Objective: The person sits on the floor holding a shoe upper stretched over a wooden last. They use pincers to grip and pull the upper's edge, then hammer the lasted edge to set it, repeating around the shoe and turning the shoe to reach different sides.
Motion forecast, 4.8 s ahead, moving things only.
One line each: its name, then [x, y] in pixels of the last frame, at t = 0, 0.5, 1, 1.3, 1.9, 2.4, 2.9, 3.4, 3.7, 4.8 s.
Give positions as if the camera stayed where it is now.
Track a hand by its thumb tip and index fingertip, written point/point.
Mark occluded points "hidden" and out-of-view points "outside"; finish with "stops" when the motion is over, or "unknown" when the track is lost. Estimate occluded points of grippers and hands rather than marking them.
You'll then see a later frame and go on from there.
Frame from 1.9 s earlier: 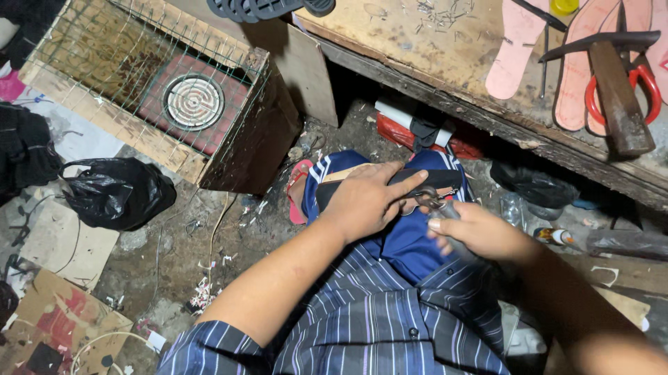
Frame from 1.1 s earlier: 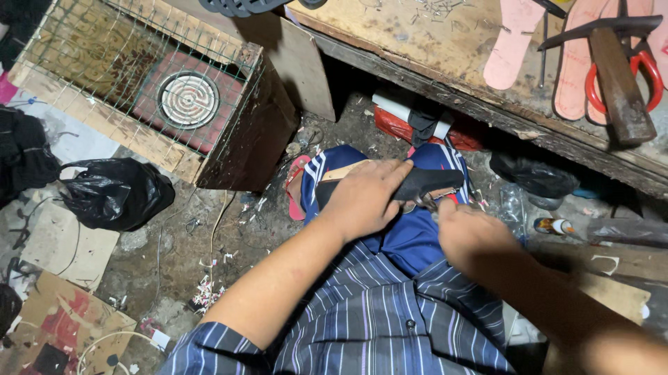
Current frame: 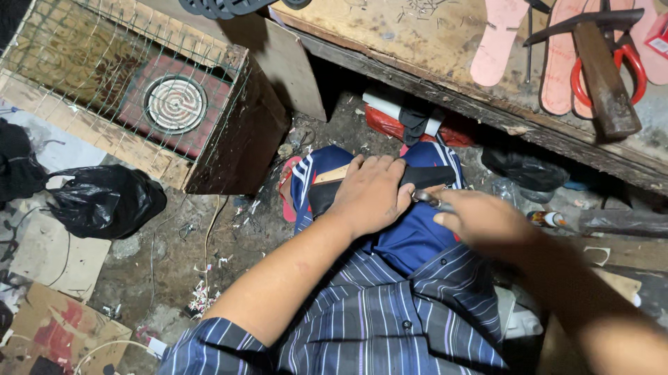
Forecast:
black shoe upper on wooden last: [416, 177] [414, 177] [415, 175] [386, 186] [379, 184] [385, 182] [384, 181] [386, 182] [386, 177] [395, 175]
grey-handled metal pincers: [433, 202] [435, 201] [427, 235] [430, 226] [385, 212] [406, 224] [390, 211] [391, 216] [389, 207] [408, 199]
left hand: [408, 189]/[400, 163] [415, 189]/[397, 174] [418, 192]/[395, 167] [356, 216]/[369, 165] [353, 211]/[354, 173] [360, 210]/[360, 169] [362, 214]/[371, 175] [365, 215]/[372, 177] [369, 201]/[370, 165] [383, 198]/[373, 158]
right hand: [435, 219]/[428, 193] [443, 220]/[449, 198] [433, 248]/[438, 232] [427, 245]/[428, 217] [391, 228]/[404, 216] [411, 242]/[412, 215] [395, 235]/[400, 199] [401, 234]/[404, 218] [405, 226]/[407, 204] [424, 217]/[428, 208]

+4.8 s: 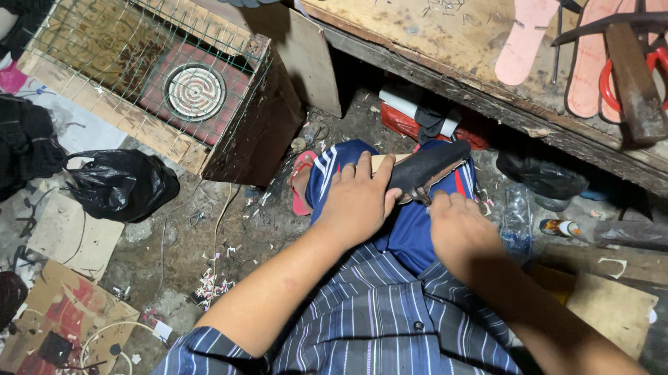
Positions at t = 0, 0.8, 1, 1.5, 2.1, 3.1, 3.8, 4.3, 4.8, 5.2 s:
black shoe upper on wooden last: [411, 171] [417, 164] [418, 163] [420, 160] [408, 180] [407, 182] [400, 175] [445, 177] [381, 151] [380, 164]
grey-handled metal pincers: [423, 196] [429, 189] [431, 187] [449, 255] [448, 252] [448, 252] [448, 252] [448, 252] [443, 255] [425, 219]
wooden-handled hammer: [634, 79] [634, 79] [634, 79] [634, 79] [628, 58] [502, 182] [472, 178] [619, 78] [645, 84] [645, 84]
left hand: [397, 193]/[390, 153] [412, 180]/[396, 152] [414, 180]/[400, 151] [420, 180]/[396, 159] [379, 183]/[372, 160] [376, 189]/[371, 166] [368, 180]/[374, 161] [438, 201]/[433, 156] [358, 156]/[334, 128] [359, 181]/[353, 148]
right hand: [438, 215]/[442, 206] [447, 202]/[449, 179] [449, 201]/[453, 183] [462, 239]/[473, 206] [619, 100]/[619, 106] [487, 212]/[502, 211] [443, 202]/[451, 197] [592, 122]/[636, 112] [437, 273]/[446, 236] [417, 238]/[408, 223]

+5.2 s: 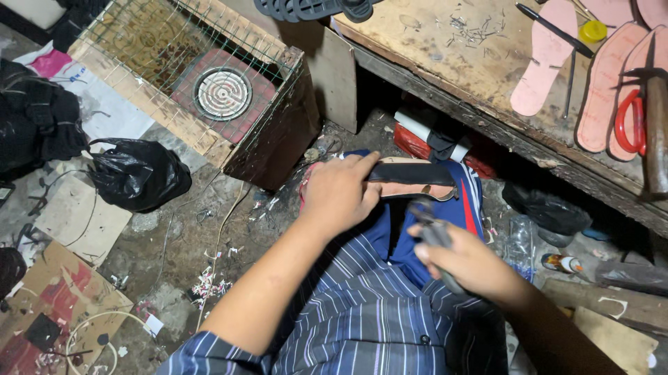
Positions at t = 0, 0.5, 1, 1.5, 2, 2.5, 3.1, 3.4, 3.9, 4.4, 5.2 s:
black shoe upper on wooden last: [397, 177] [403, 178] [405, 180] [396, 181] [404, 182] [406, 181] [410, 179] stops
grey-handled metal pincers: [434, 234] [414, 225] [403, 222] [393, 219] [401, 216] [400, 212] [409, 208] [413, 204] [417, 203] [420, 228] [447, 271]
left hand: [374, 191]/[372, 159] [381, 208]/[380, 173] [379, 212]/[384, 173] [375, 217]/[382, 180] [378, 208]/[386, 182] [384, 201]/[389, 175] [390, 201]/[395, 176] [394, 193]/[395, 170] [399, 194]/[397, 169] [400, 193]/[396, 169] [406, 196]/[391, 166]
right hand: [425, 254]/[416, 239] [404, 239]/[395, 227] [406, 242]/[406, 204] [391, 232]/[395, 207] [400, 233]/[406, 212] [407, 232]/[414, 216] [415, 228]/[428, 221] [415, 221]/[427, 208] [421, 221]/[435, 213] [415, 228]/[406, 225] [442, 292]/[444, 255]

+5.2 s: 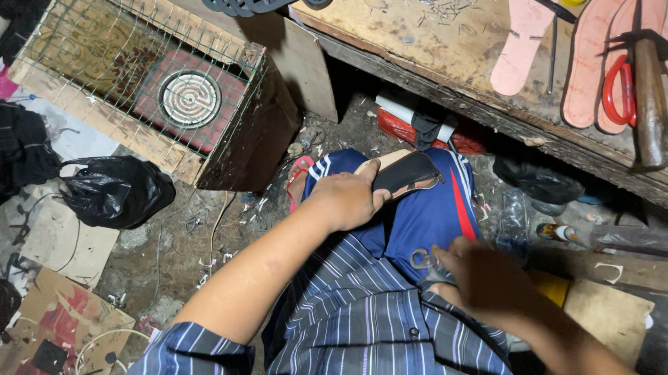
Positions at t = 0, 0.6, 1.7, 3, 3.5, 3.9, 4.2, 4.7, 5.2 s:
black shoe upper on wooden last: [395, 175] [385, 179] [370, 195] [359, 185] [359, 185] [382, 172] [388, 166] [354, 214] [383, 225]
wooden-handled hammer: [648, 99] [652, 83] [407, 207] [405, 184] [382, 184] [649, 83] [659, 104] stops
left hand: [388, 194]/[371, 161] [375, 217]/[351, 167] [358, 211]/[357, 196] [339, 204]/[340, 169] [350, 205]/[342, 168] [369, 182]/[383, 140] [373, 200]/[378, 143] [329, 170]/[379, 187] [367, 206]/[404, 213]
right hand: [434, 288]/[434, 248] [597, 107]/[644, 86] [411, 223]/[424, 205] [437, 212]/[444, 164] [422, 202]/[422, 160] [628, 112]/outside [592, 156]/[607, 146] [490, 286]/[483, 272] [442, 210]/[439, 192]

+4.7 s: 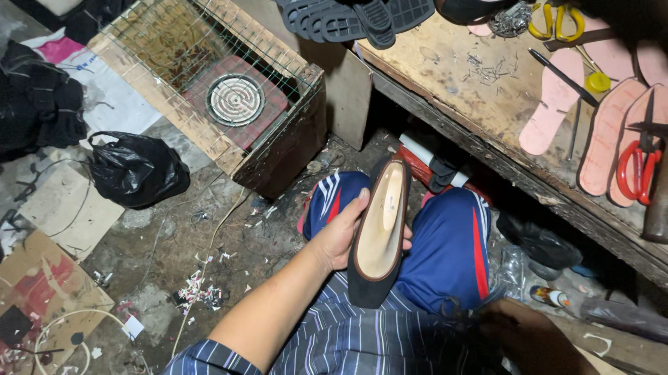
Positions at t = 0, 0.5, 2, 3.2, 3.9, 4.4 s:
black shoe upper on wooden last: [379, 233] [407, 247] [374, 234] [364, 238] [332, 183] [342, 191]
grey-handled metal pincers: [459, 316] [459, 316] hidden hidden [539, 289] [369, 248]
left hand: [364, 189]/[406, 213] [398, 226]/[426, 241] [369, 198]/[395, 210] [354, 182]/[362, 199] [310, 119]/[328, 133] [341, 150]/[341, 159]
right hand: [487, 331]/[482, 316] [467, 243]/[465, 226] [413, 222]/[405, 209] [396, 268]/[393, 254] [533, 290]/[485, 277] [359, 249]/[342, 233]

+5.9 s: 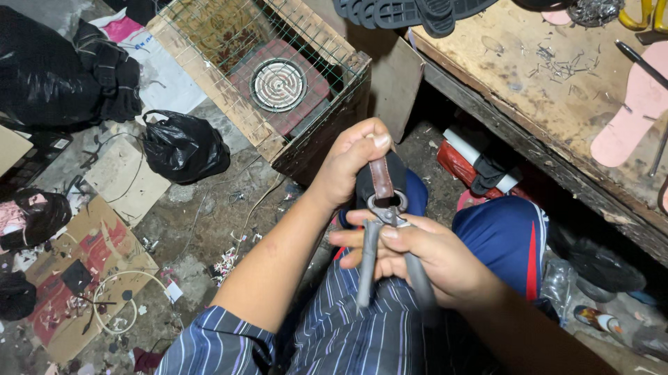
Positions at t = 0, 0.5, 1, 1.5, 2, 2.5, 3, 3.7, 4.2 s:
black shoe upper on wooden last: [380, 179] [381, 178] [369, 204] [376, 196] [386, 220] [381, 224] [432, 255] [172, 145] [244, 99]
grey-handled metal pincers: [389, 234] [396, 230] [416, 237] [394, 249] [406, 267] [405, 246] [589, 138] [519, 226] [530, 228]
left hand: [384, 139]/[386, 150] [380, 132]/[383, 146] [343, 134]/[358, 154] [370, 153]/[384, 171] [382, 184]/[393, 196] [377, 174]/[384, 197] [401, 258]/[453, 252] [201, 137]/[157, 156] [259, 122]/[216, 104]
right hand: [386, 231]/[350, 218] [379, 223]/[374, 229] [419, 269]/[392, 243] [402, 249]/[364, 243] [409, 273]/[376, 258] [396, 257]/[383, 253] [580, 123]/[565, 121] [514, 235]/[531, 210] [517, 230]/[538, 213]

